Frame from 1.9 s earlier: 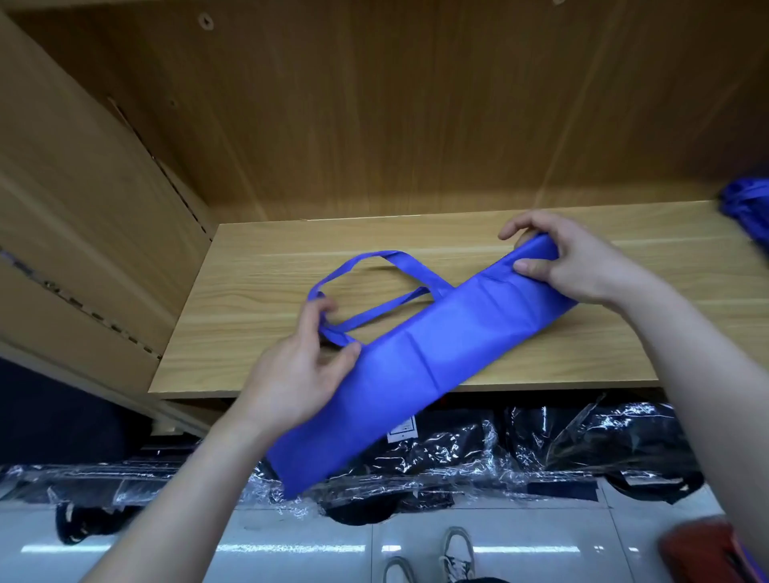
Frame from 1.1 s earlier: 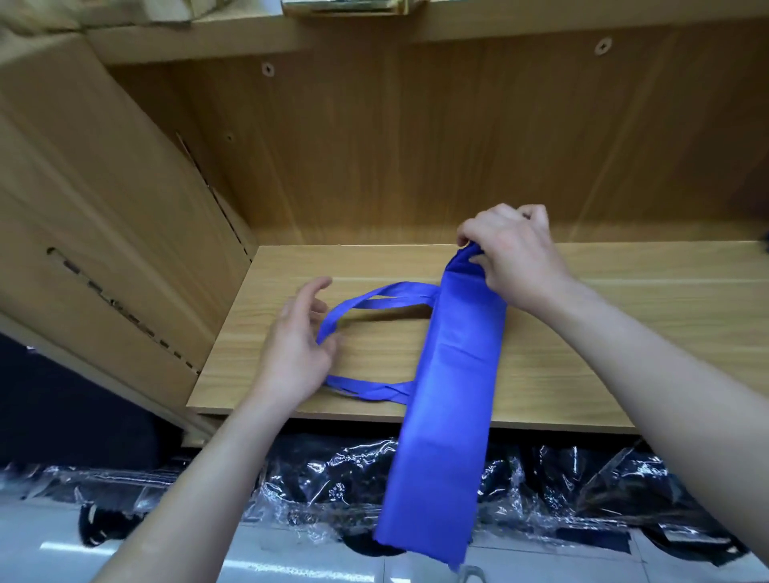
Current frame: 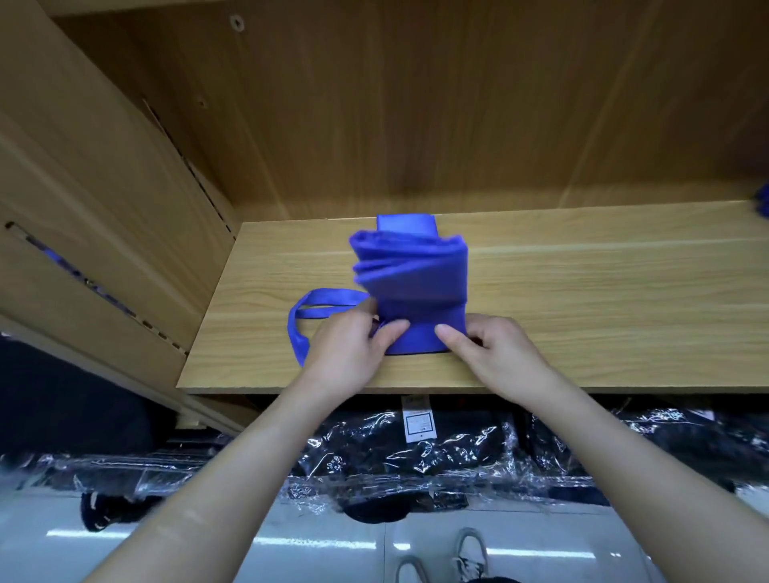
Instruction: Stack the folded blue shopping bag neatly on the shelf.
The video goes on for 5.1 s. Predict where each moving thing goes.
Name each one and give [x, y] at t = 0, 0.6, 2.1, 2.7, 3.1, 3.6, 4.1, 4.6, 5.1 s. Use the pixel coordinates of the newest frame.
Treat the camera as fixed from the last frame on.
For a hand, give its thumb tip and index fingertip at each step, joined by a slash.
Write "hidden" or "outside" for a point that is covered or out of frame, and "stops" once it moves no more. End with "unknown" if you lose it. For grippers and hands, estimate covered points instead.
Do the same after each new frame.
blue fabric shopping bag: [411, 295] [414, 314] [414, 331] [443, 369] [448, 360] [518, 319] [491, 345] [505, 344] [505, 344]
left hand: [406, 320]/[391, 318] [401, 340]/[374, 337] [424, 337]/[387, 289] [461, 333]/[442, 322] [454, 310]/[434, 316] [368, 337]/[347, 349] [324, 293]/[329, 287] [401, 373]/[414, 354] [385, 406]/[426, 390]
right hand: [431, 323]/[442, 341] [430, 324]/[450, 278] [419, 292]/[419, 295] [473, 292]/[458, 262] [437, 308]/[416, 294] [523, 329]/[549, 304] [496, 341]/[480, 319] [506, 336]/[469, 312] [507, 332]/[492, 319]

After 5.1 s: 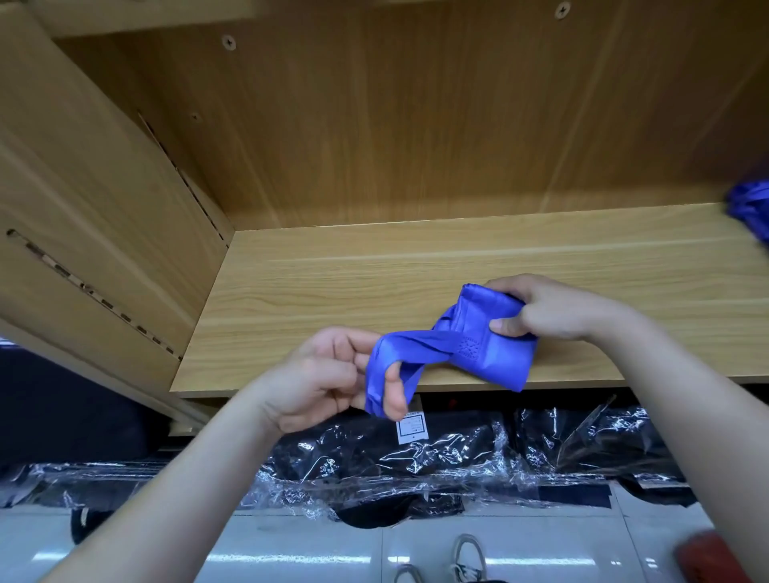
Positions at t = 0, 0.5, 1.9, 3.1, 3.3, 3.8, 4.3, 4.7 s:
blue fabric shopping bag: [487, 339] [464, 343] [491, 376] [512, 363] [502, 342] [470, 336] [455, 318] [455, 305]
left hand: [371, 399]/[410, 382] [427, 337]/[422, 288] [427, 297]/[447, 241] [451, 368]/[423, 349] [463, 390]/[430, 341] [468, 382]/[440, 338] [446, 336]/[421, 324] [434, 311]/[427, 326]
right hand: [490, 329]/[476, 318] [472, 346]/[408, 308] [475, 357]/[430, 314] [489, 326]/[465, 305] [503, 302]/[466, 284] [462, 300]/[468, 287] [453, 311]/[470, 285] [456, 298]/[476, 272]

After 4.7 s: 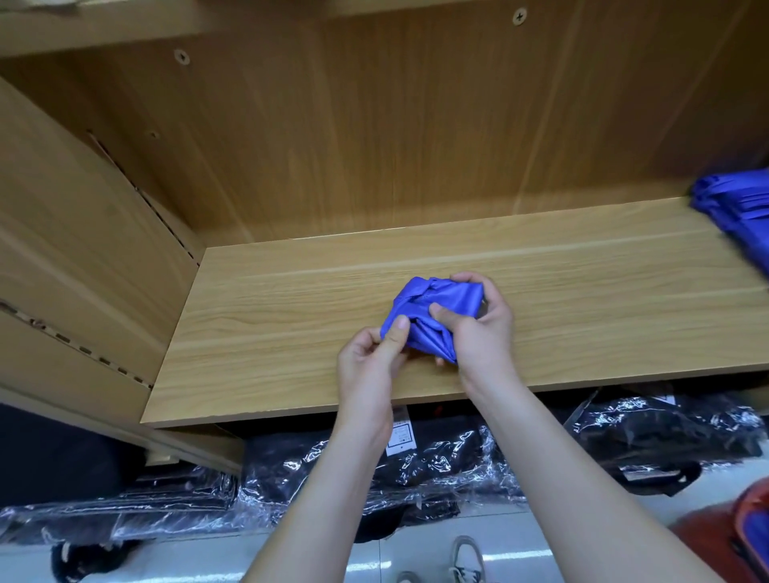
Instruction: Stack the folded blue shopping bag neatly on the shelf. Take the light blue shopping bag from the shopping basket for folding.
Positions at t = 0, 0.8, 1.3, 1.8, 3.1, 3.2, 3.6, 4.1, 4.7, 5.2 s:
blue fabric shopping bag: [431, 316] [422, 311] [441, 319] [404, 324] [618, 353] [640, 337] [641, 266] [654, 217] [684, 211] [668, 208]
left hand: [410, 324]/[404, 340] [431, 350]/[430, 355] [424, 374]/[410, 317] [404, 330]/[397, 318] [627, 372]/[606, 342] [639, 354]/[633, 333] [653, 262]/[645, 258] [673, 205]/[635, 180] [704, 216]/[701, 192] outside
right hand: [432, 308]/[450, 281] [441, 293]/[449, 288] [460, 296]/[472, 290] [428, 318]/[444, 279] [679, 385]/[709, 357] [708, 377]/[730, 343] outside outside outside outside

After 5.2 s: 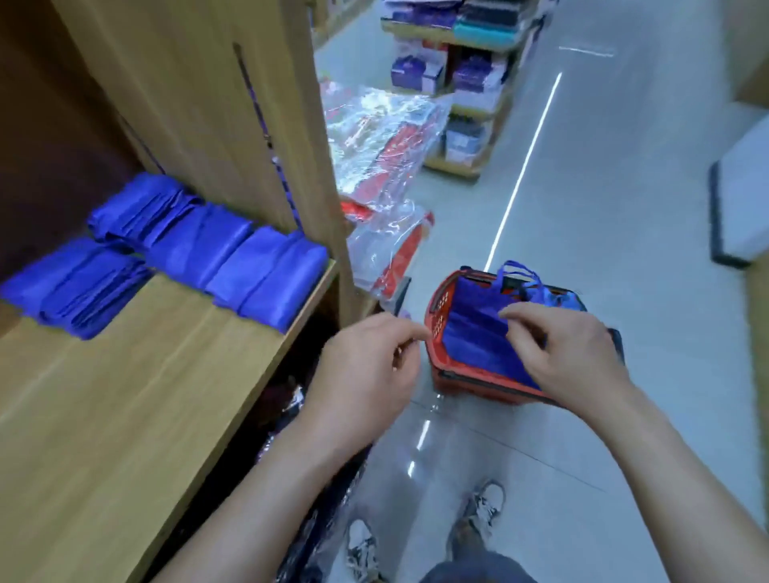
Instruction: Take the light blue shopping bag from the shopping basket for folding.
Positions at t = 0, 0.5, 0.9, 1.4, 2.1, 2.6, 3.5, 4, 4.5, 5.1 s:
blue fabric shopping bag: [487, 331] [487, 331] [487, 331] [509, 321] [608, 282] [665, 197] [579, 304] [487, 568] outside outside
left hand: [411, 345]/[427, 338] [539, 339]/[546, 343] [556, 321]/[561, 322] [563, 324]/[565, 326] [628, 219]/[604, 191] [658, 182]/[673, 184] [699, 276]/[689, 188] outside unknown
right hand: [514, 327]/[498, 319] [663, 369]/[651, 352] [604, 358]/[602, 345] [561, 332]/[559, 328] [659, 290]/[652, 279] outside [701, 261]/[647, 260] [643, 522]/[624, 531] outside unknown

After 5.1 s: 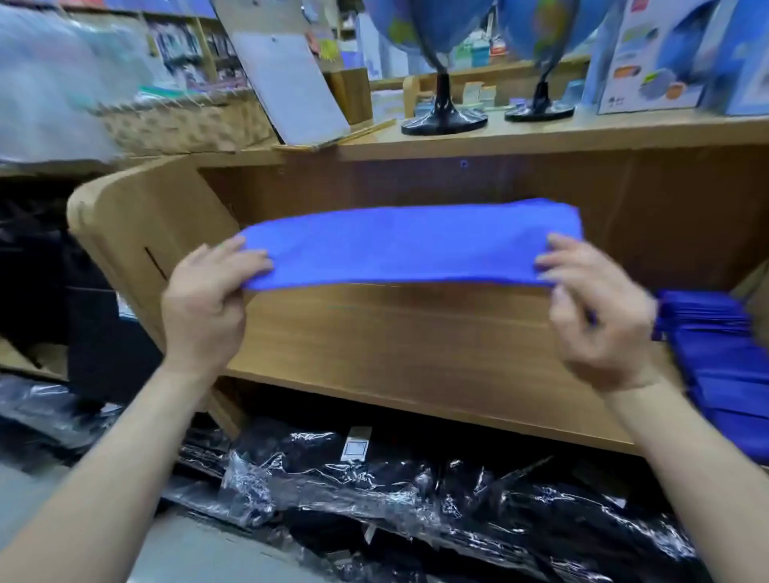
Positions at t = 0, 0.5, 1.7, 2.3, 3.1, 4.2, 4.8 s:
blue fabric shopping bag: [402, 246] [384, 323] [368, 321] [367, 329] [363, 334] [361, 339] [358, 341]
left hand: [229, 285]/[262, 262] [285, 377]/[310, 354] [277, 350]/[271, 347] [270, 357]/[285, 355] [258, 386]/[289, 361] [283, 327]/[269, 335] [279, 347]/[296, 344]
right hand: [561, 277]/[542, 280] [424, 392]/[426, 368] [444, 377]/[456, 381] [451, 363]/[470, 378] [458, 422]/[438, 390] [454, 354]/[469, 372] [432, 375]/[436, 361]

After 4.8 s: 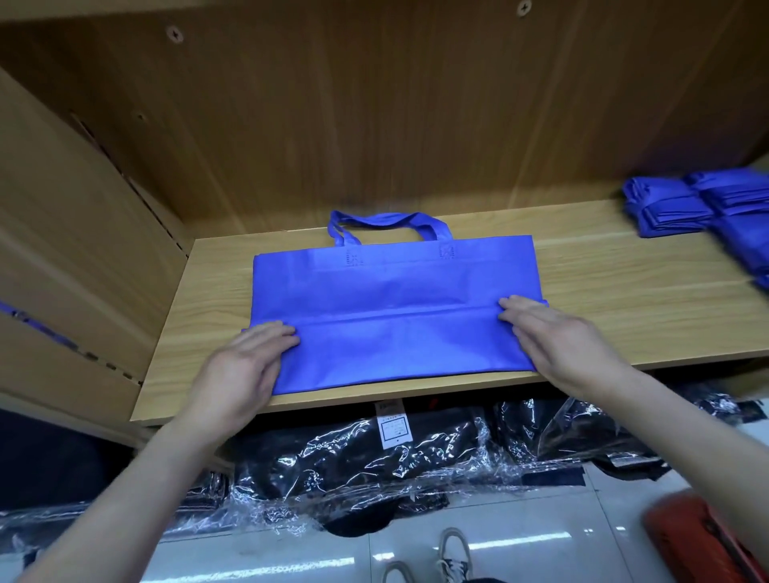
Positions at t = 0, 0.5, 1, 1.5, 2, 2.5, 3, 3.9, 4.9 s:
blue fabric shopping bag: [396, 314] [404, 332] [401, 344] [398, 350] [398, 352] [403, 328] [406, 339] [403, 309] [427, 358]
left hand: [280, 356]/[297, 340] [267, 415]/[290, 365] [252, 344]/[247, 359] [252, 354]/[233, 336] [284, 413]/[304, 338] [315, 454]/[334, 369] [382, 399]/[409, 396] [398, 341]/[374, 349] [406, 324]/[375, 279]
right hand: [514, 336]/[501, 314] [546, 373]/[519, 342] [535, 318]/[545, 328] [534, 325]/[560, 323] [515, 307]/[540, 298] [391, 396]/[394, 361] [414, 380]/[390, 373] [433, 322]/[452, 323] [407, 301]/[419, 270]

